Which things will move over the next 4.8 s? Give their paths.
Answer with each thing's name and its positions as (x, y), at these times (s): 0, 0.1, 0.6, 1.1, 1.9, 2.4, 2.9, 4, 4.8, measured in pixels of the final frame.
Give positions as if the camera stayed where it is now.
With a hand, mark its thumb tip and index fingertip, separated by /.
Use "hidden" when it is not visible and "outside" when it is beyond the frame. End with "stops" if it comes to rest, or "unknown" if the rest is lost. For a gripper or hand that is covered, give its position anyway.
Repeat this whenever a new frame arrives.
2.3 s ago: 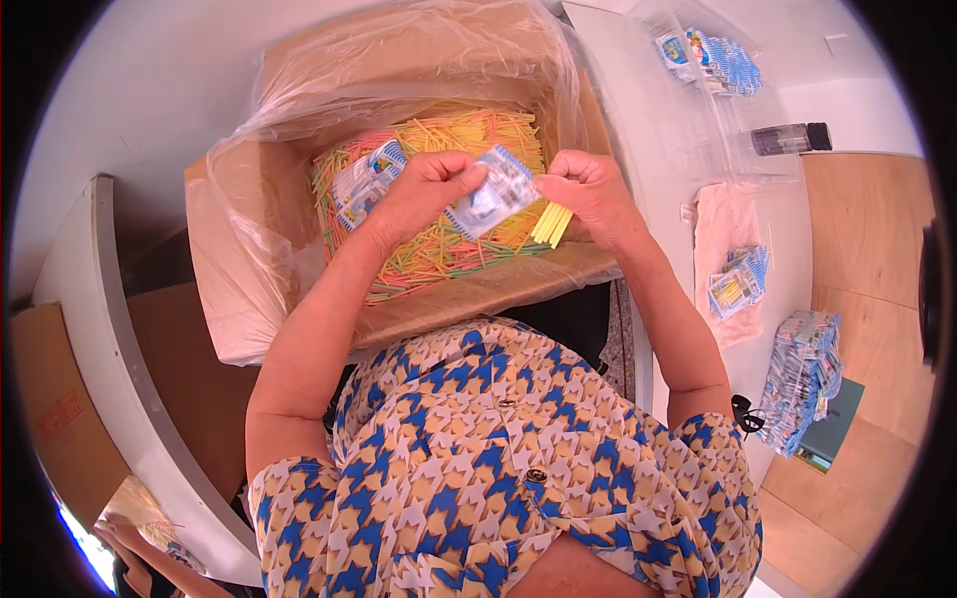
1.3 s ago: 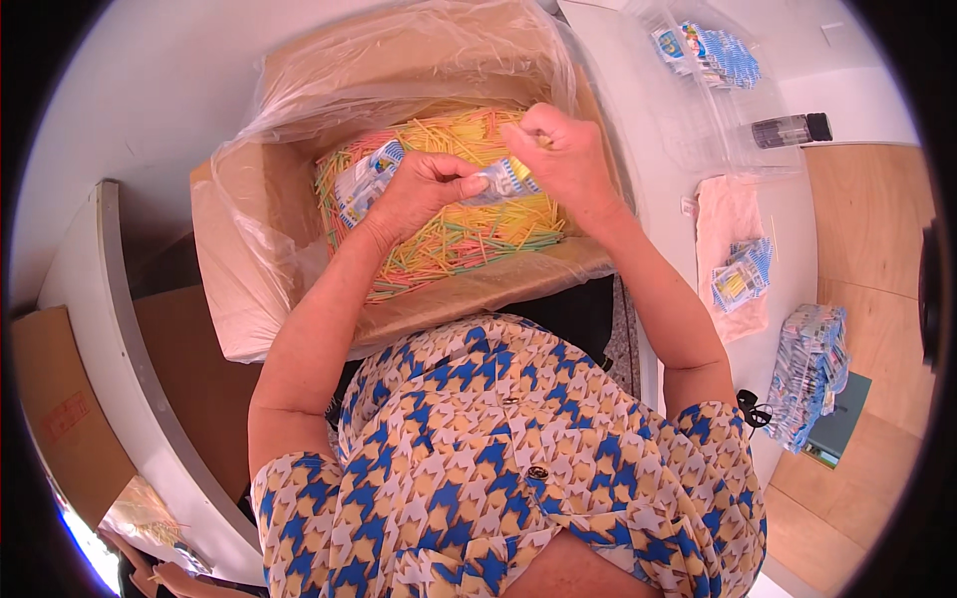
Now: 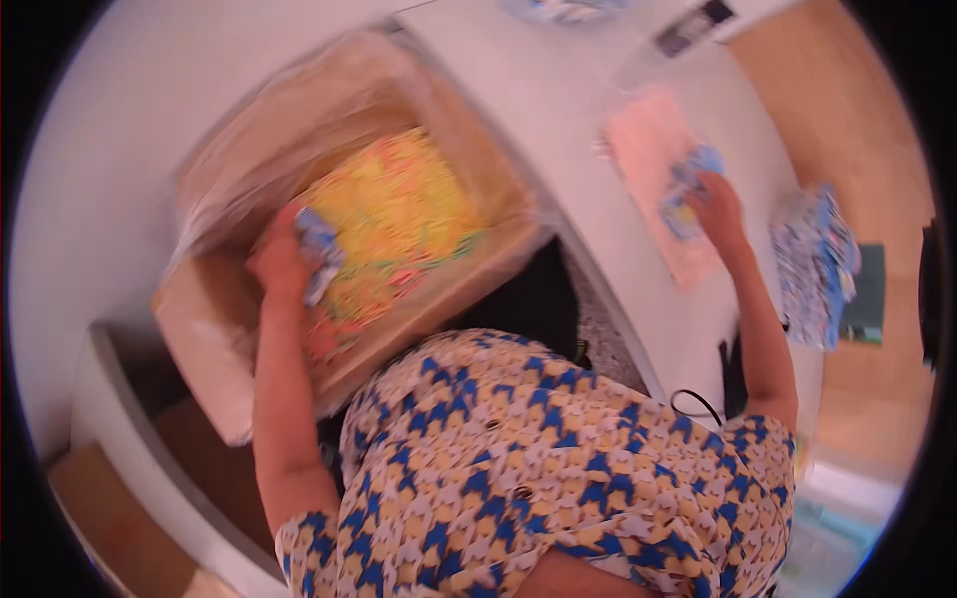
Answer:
blue-and-white plastic packet: hidden hidden (316, 254) (342, 194) (356, 192) (428, 248) (416, 225) (392, 203) (392, 201)
bundle of yellow sticks: hidden hidden hidden hidden hidden (416, 194) (398, 166) (435, 175) hidden
left hand: (315, 261)/(294, 213) (314, 259)/(292, 213) (281, 240)/(280, 231) (331, 194)/(335, 196) (347, 195)/(342, 203) (423, 243)/(423, 237) (408, 219)/(413, 224) (391, 216)/(394, 204) (386, 213)/(392, 209)
right hand: (694, 196)/(699, 174) (701, 194)/(707, 166) (496, 181)/(478, 155) (392, 186)/(398, 183) (476, 188)/(470, 187) (418, 204)/(413, 206) (370, 185)/(383, 177) (402, 150)/(424, 156) (398, 186)/(401, 166)

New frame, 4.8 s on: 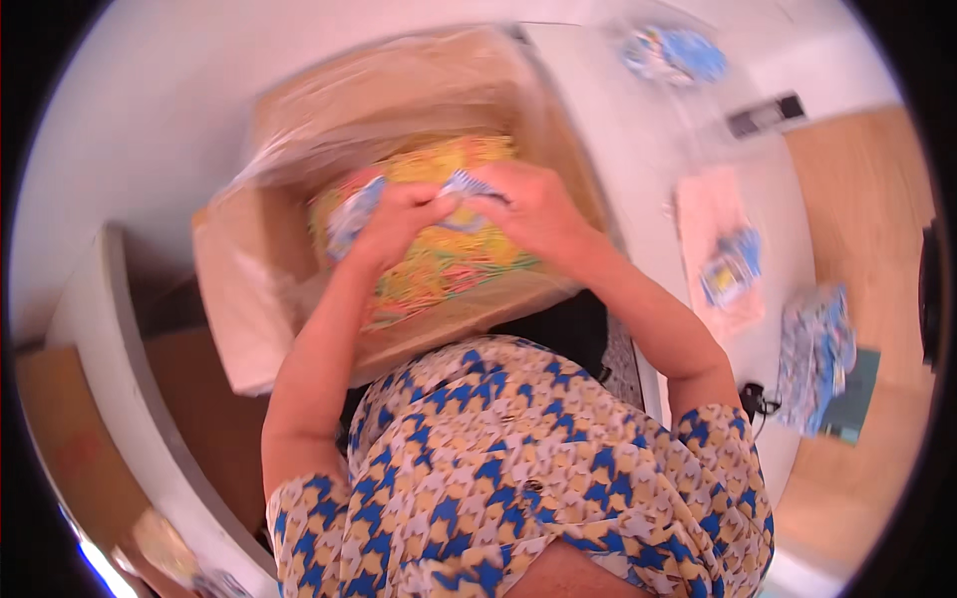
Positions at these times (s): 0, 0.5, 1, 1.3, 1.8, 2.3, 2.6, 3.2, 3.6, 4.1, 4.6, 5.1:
blue-and-white plastic packet: (467, 200) (693, 271) (712, 264) stops
blue-and-white plastic packet: hidden hidden hidden (361, 232) (415, 185) (429, 171) (439, 180) (487, 232) (466, 200) (466, 207) (457, 194) (671, 220)
bundle of yellow sticks: hidden hidden hidden hidden hidden hidden hidden (477, 178) (515, 156) (499, 188) (458, 205) hidden
left hand: (449, 210)/(454, 207) (346, 252)/(331, 208) (325, 218)/(322, 203) (329, 205)/(333, 203) (403, 183)/(405, 186) (412, 176)/(412, 169) (419, 184)/(418, 186) (468, 229)/(467, 229) (453, 198)/(454, 206) (454, 219)/(461, 207) (449, 202)/(459, 201) (411, 211)/(415, 200)
right hand: (475, 189)/(481, 172) (711, 261)/(713, 255) (720, 213)/(727, 191) (481, 195)/(477, 175) (477, 181)/(484, 183) (520, 222)/(510, 213) (527, 208)/(520, 203) (464, 187)/(471, 180) (498, 137)/(515, 148) (478, 164)/(494, 173) (463, 171)/(474, 148) (678, 211)/(678, 196)

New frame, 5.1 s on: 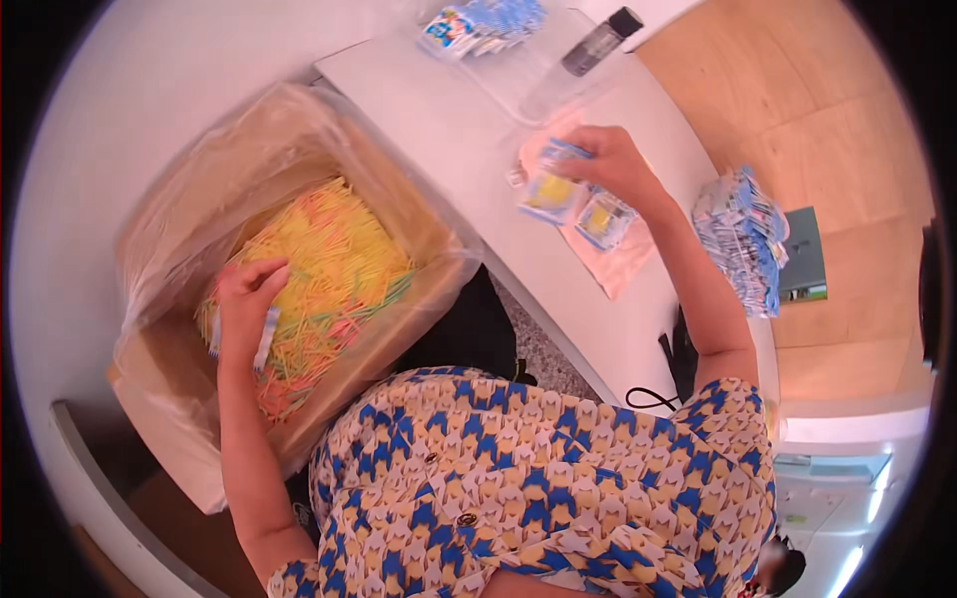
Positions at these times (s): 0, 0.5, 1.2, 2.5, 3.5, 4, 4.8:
blue-and-white plastic packet: (555, 184) (590, 228) (591, 232) (644, 153) (418, 22) (420, 33) (420, 33)
blue-and-white plastic packet: hidden hidden hidden hidden hidden (250, 327) (287, 245)
stack of filled blue-and-white packets: (609, 208) (609, 208) (613, 210) (643, 155) (450, 31) (453, 38) (430, 31)
left hand: (283, 277)/(285, 263) (500, 268)/(515, 220) (579, 246)/(589, 170) (556, 244)/(579, 178) (475, 196)/(487, 164) (237, 341)/(208, 319) (271, 245)/(275, 237)
right hand: (557, 173)/(552, 158) (637, 177)/(639, 171) (626, 193)/(619, 187) (638, 166)/(648, 125) (447, 30)/outside (470, 21)/outside (285, 232)/(297, 222)

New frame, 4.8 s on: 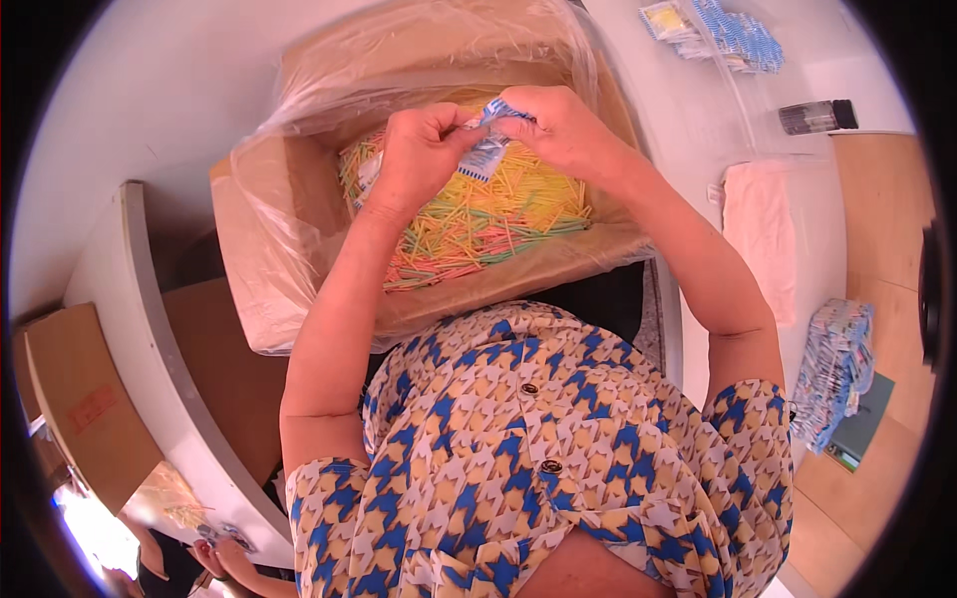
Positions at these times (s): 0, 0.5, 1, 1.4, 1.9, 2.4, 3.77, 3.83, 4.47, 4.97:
blue-and-white plastic packet: (489, 139) (460, 102) (453, 97) (441, 102) (476, 139) (502, 139) (498, 131) (496, 129) (809, 178) (785, 248)
bundle of yellow and orange sticks: hidden hidden hidden (519, 128) (535, 112) (556, 90) (520, 90) (517, 89) hidden hidden
left hand: (473, 131)/(478, 126) (440, 102)/(436, 113) (430, 97)/(426, 110) (421, 99)/(428, 105) (459, 123)/(462, 138) (491, 146)/(494, 145) (490, 133)/(493, 129) (489, 129)/(494, 130) (400, 178)/(407, 134) (379, 181)/(393, 140)
right hand: (496, 127)/(509, 124) (535, 154)/(536, 145) (543, 142)/(539, 131) (504, 117)/(503, 125) (525, 78)/(514, 93) (566, 49)/(532, 63) (519, 57)/(502, 73) (517, 66)/(499, 80) (825, 176)/(831, 163) (812, 240)/(825, 247)

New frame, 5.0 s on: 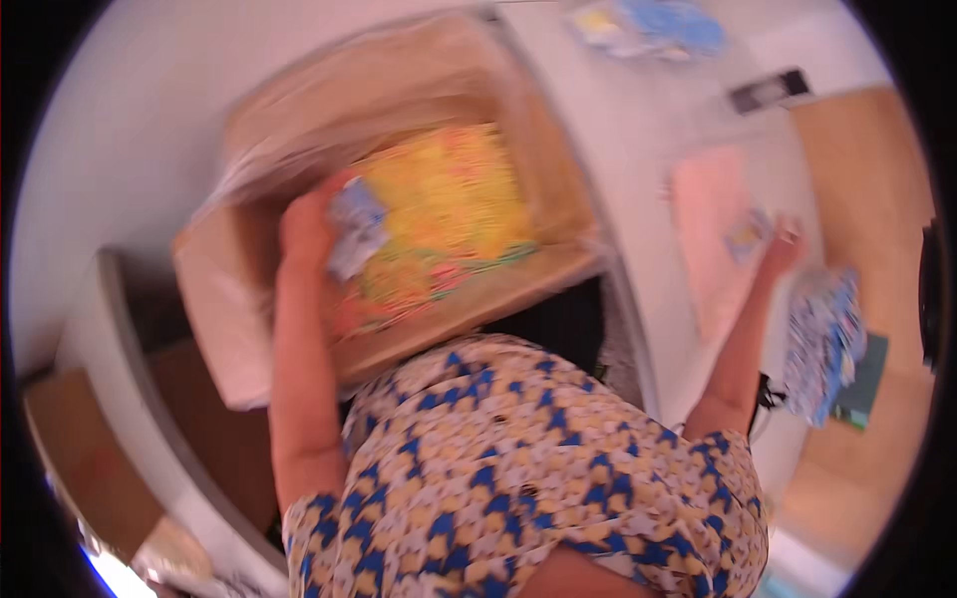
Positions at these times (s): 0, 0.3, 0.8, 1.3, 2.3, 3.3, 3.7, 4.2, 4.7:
blue-and-white plastic packet: hidden (353, 226) (371, 147) (373, 130) (460, 198) (424, 174) (452, 189) (445, 189) (457, 189)
bundle of yellow sticks: hidden hidden hidden hidden (438, 143) (388, 139) (425, 146) (420, 136) (420, 149)
left hand: (331, 225)/(340, 182) (325, 208)/(324, 197) (357, 150)/(362, 151) (353, 141)/(354, 145) (444, 196)/(449, 195) (410, 168)/(414, 172) (434, 191)/(439, 188) (434, 178)/(444, 167) (442, 186)/(447, 180)
right hand: (779, 217)/(793, 221) (623, 129)/(625, 108) (450, 139)/(455, 140) (465, 178)/(458, 175) (435, 166)/(424, 154) (489, 197)/(491, 196) (438, 152)/(444, 156) (444, 144)/(453, 149) (423, 133)/(414, 143)

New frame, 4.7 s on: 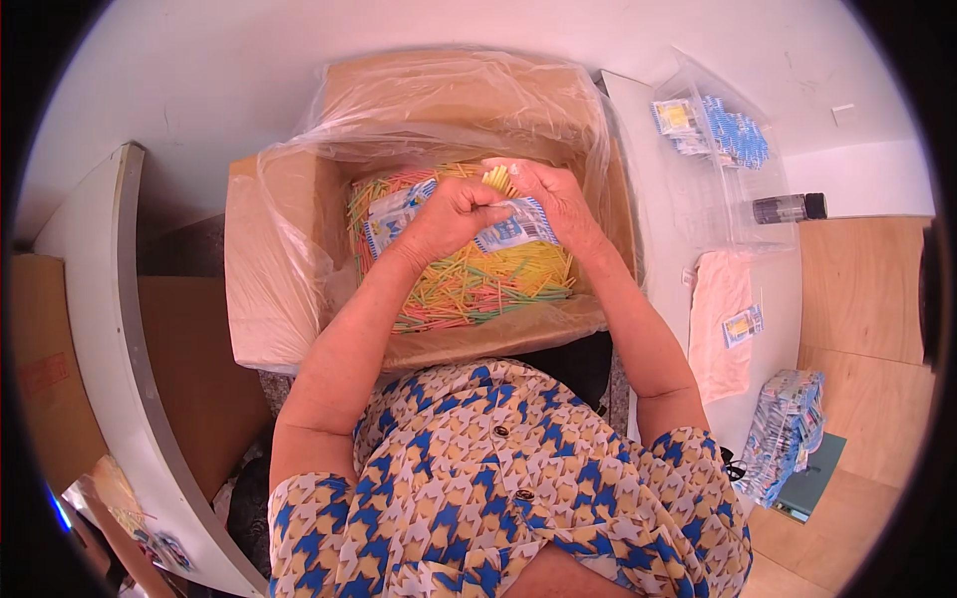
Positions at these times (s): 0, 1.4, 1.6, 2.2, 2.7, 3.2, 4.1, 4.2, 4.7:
blue-and-white plastic packet: (516, 224) (510, 209) (514, 199) (509, 196) (520, 211) (520, 215) (748, 273) (742, 313) (737, 329)
bundle of yellow sticks: (498, 181) (548, 283) (577, 228) (541, 290) (557, 198) (544, 188) hidden hidden hidden
left hand: (505, 218)/(509, 214) (494, 203)/(500, 201) (500, 196)/(508, 198) (492, 199)/(496, 201) (501, 214)/(507, 203) (500, 215)/(505, 211) (397, 221)/(393, 201) (378, 228)/(381, 186) (379, 196)/(384, 186)
right hand: (512, 170)/(495, 174) (537, 276)/(549, 273) (561, 199)/(576, 215) (526, 284)/(543, 281) (542, 165)/(557, 184) (525, 152)/(553, 163) (760, 264)/(758, 254) (755, 303)/(753, 297) (787, 277)/(798, 270)

